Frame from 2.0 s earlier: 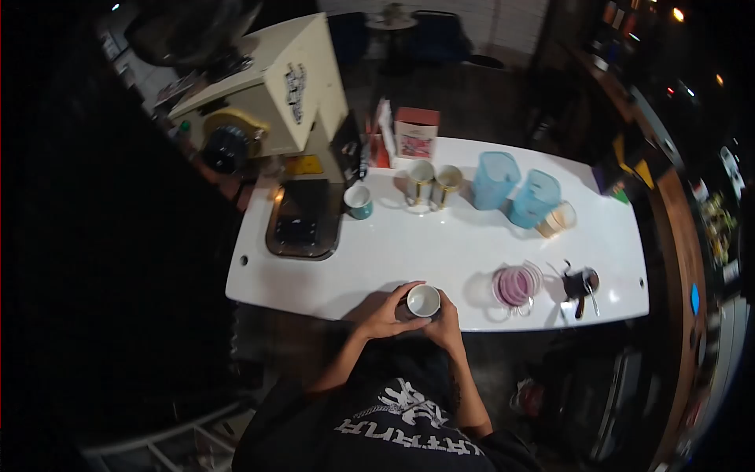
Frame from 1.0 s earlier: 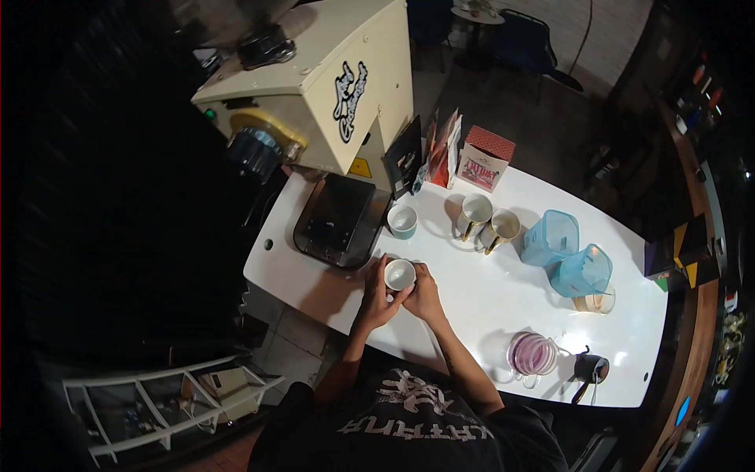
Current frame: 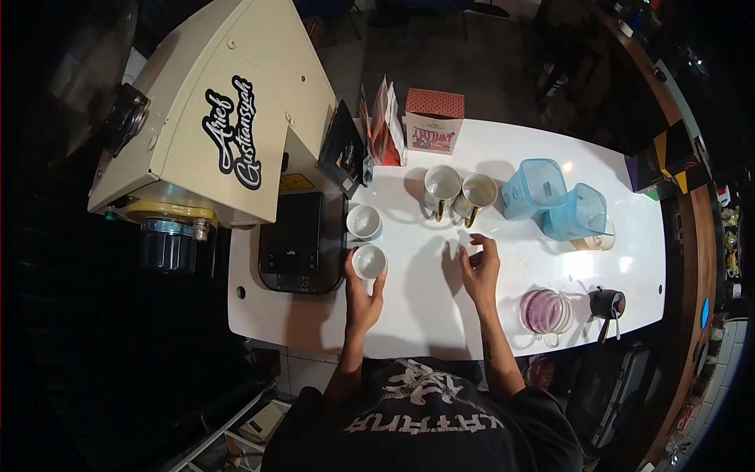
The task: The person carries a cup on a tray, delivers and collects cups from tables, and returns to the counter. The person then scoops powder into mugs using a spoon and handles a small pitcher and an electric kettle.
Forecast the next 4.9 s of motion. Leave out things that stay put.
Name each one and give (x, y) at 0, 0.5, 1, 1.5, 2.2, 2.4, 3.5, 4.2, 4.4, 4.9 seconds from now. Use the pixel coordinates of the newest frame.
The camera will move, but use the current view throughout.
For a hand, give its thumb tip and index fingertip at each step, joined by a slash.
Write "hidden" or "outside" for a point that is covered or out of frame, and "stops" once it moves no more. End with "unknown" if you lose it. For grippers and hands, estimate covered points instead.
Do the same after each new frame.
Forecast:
white mug with gold handle: (441, 189) (441, 189) (441, 189) (441, 187) (430, 234) (427, 259) (453, 295) (449, 290) stops
white mug with gold handle: (477, 195) (477, 195) (477, 195) (476, 197) (470, 240) (470, 262) (500, 303) (514, 312) stops
left hand: (383, 272)/(356, 249) (381, 271)/(355, 249) (379, 267)/(352, 248) (376, 268)/(343, 245) (423, 286)/(406, 254) (438, 287)/(421, 248) (476, 321)/(473, 269) (509, 340)/(531, 308) (516, 336)/(535, 304) (508, 324)/(527, 294)
right hand: (462, 248)/(473, 235) (452, 228)/(464, 215) (446, 220)/(450, 212) (435, 218)/(439, 213) (432, 268)/(436, 263) (436, 292)/(436, 287) (477, 326)/(472, 326) (501, 349)/(504, 342) (507, 356)/(508, 351) (546, 350)/(541, 351)

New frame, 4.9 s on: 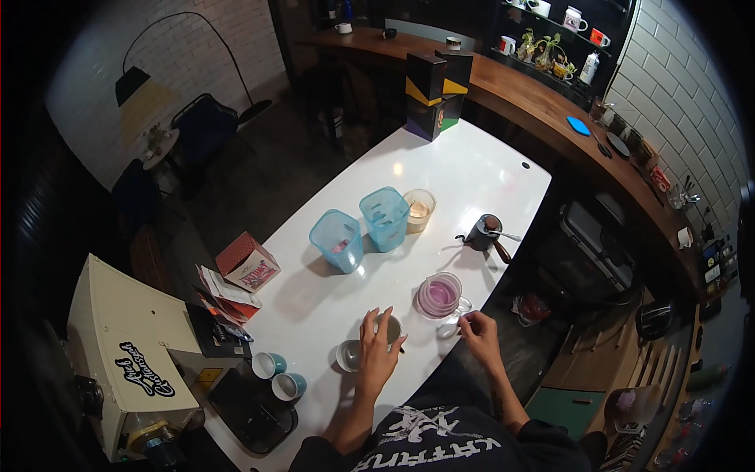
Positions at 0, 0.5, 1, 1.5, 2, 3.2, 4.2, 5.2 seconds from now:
white mug with gold handle: (388, 330) (400, 326) (409, 326) (415, 330) (414, 331) (417, 320) stops
small glass pitcher of purple liquid: (438, 296) (438, 296) (438, 296) (441, 296) (443, 298) (462, 284) (459, 286) (446, 276)
left hand: (403, 339)/(389, 310) (417, 333)/(383, 299) (424, 327)/(387, 307) (427, 330)/(399, 312) (431, 333)/(407, 316) (434, 324)/(411, 303) stops
right hand: (460, 319)/(461, 322) (471, 306)/(483, 289) (463, 306)/(466, 299) (459, 300)/(466, 312) (462, 287)/(470, 304) (475, 262)/(484, 283) (469, 265)/(480, 287) (461, 256)/(466, 272)

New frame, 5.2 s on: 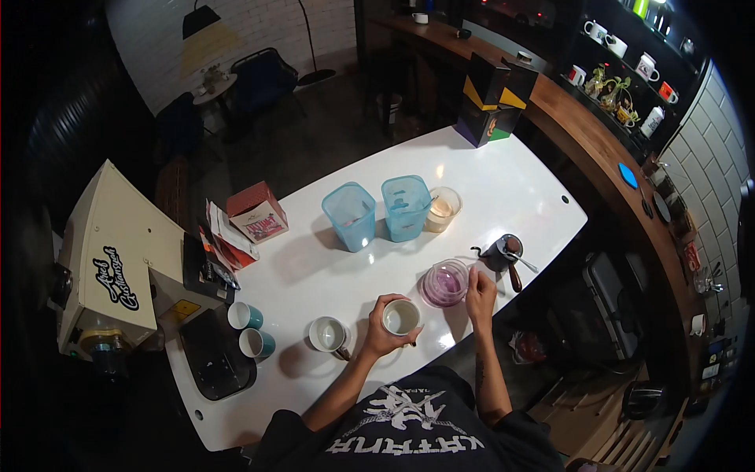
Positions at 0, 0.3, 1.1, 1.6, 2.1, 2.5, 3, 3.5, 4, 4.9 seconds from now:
blue plastic container of blue powder: (406, 208) (406, 208) (402, 208) (401, 223) (409, 256) (407, 267) stops
long metal spoon: hidden hidden hidden hidden (415, 262) (414, 270) (415, 268) (415, 268) (418, 277) (428, 272)
left hand: (420, 328)/(402, 299) (419, 328)/(400, 299) (416, 323)/(394, 295) (415, 322)/(393, 295) (413, 323)/(386, 285) (414, 322)/(388, 282) (413, 323)/(383, 281) (413, 322)/(396, 285) (413, 323)/(397, 289) (411, 324)/(398, 291)
right hand: (472, 268)/(472, 287) (454, 246)/(465, 235) (424, 219)/(398, 174) (424, 238)/(404, 196) (432, 270)/(404, 228) (424, 296)/(397, 241) (421, 277)/(418, 236) (422, 263)/(423, 238) (432, 282)/(443, 280) (444, 286)/(442, 281)

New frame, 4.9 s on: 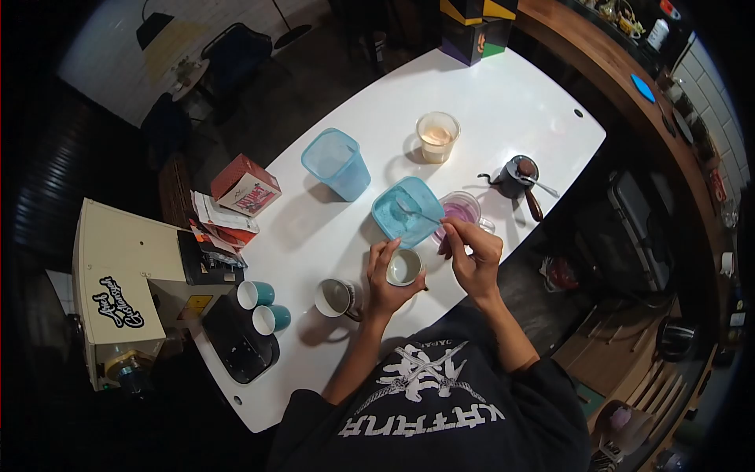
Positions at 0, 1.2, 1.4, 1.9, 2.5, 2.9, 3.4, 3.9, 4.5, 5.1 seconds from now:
right hand: (445, 228)/(442, 222) (434, 233)/(436, 226) (435, 232)/(437, 224) (439, 228)/(439, 220) (434, 226)/(432, 219) (432, 227)/(429, 219) (428, 230)/(427, 219) (423, 231)/(421, 221) (425, 233)/(422, 222) (445, 236)/(440, 228)

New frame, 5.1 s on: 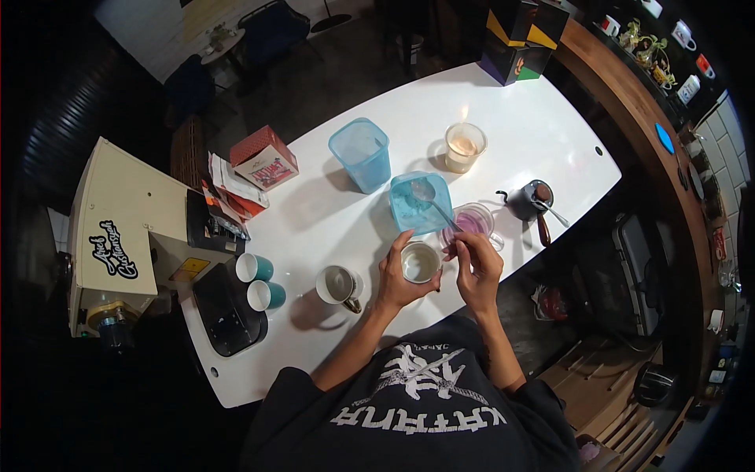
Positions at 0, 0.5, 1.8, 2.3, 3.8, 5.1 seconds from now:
white mug with gold handle: (420, 263) (419, 262) (415, 249) (414, 247) hidden (405, 240)
long metal spoon: (440, 211) (457, 205) (473, 213) (462, 241) (428, 163) (425, 159)
left hand: (438, 275)/(408, 231) (440, 272)/(403, 225) (437, 261)/(417, 229) (436, 258)/(417, 225) unknown
right hand: (460, 243)/(456, 235) (494, 244)/(487, 236) (545, 226)/(534, 213) (515, 261)/(509, 241) (442, 161)/(440, 152) (442, 159)/(442, 153)

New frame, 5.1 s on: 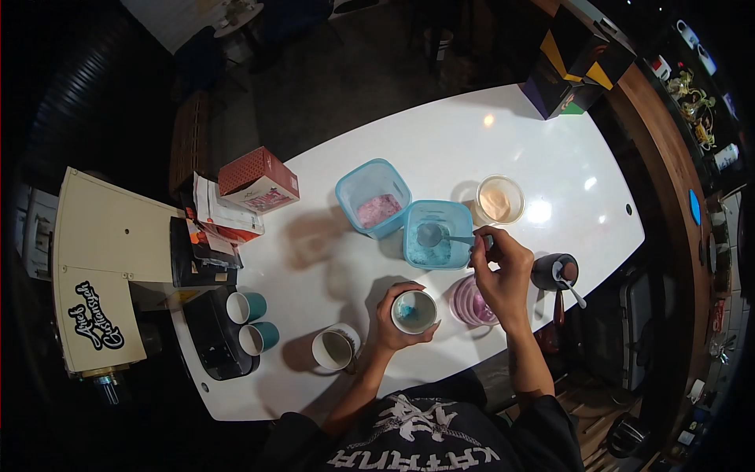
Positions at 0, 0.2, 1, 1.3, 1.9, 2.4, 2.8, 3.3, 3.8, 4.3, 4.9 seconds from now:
white mug with gold handle: (335, 348) (335, 348) (335, 348) (335, 348) (335, 348) (335, 348) (335, 348) (340, 343) (351, 303) (361, 285) (362, 283)
long metal spoon: (454, 238) (453, 239) (482, 244) (495, 270) (462, 326) (492, 293) (470, 268) (454, 263) (450, 263) (449, 254) (448, 235)
left hand: (437, 325)/(416, 288) (436, 324)/(417, 288) (437, 322)/(416, 288) (437, 321)/(415, 288) (436, 324)/(413, 287) (437, 326)/(413, 285) (403, 364)/(365, 313) (359, 357)/(333, 321) (372, 309)/(346, 277) (384, 294)/(358, 258) (384, 291)/(358, 256)
right hand: (475, 242)/(477, 234) (477, 240)/(478, 232) (537, 242)/(525, 239) (563, 273)/(550, 266) (510, 337)/(505, 328) (566, 318)/(554, 306) (516, 278)/(510, 265) (490, 265)/(487, 258) (471, 270)/(474, 265) (451, 273)/(463, 265) (473, 253)/(468, 241)

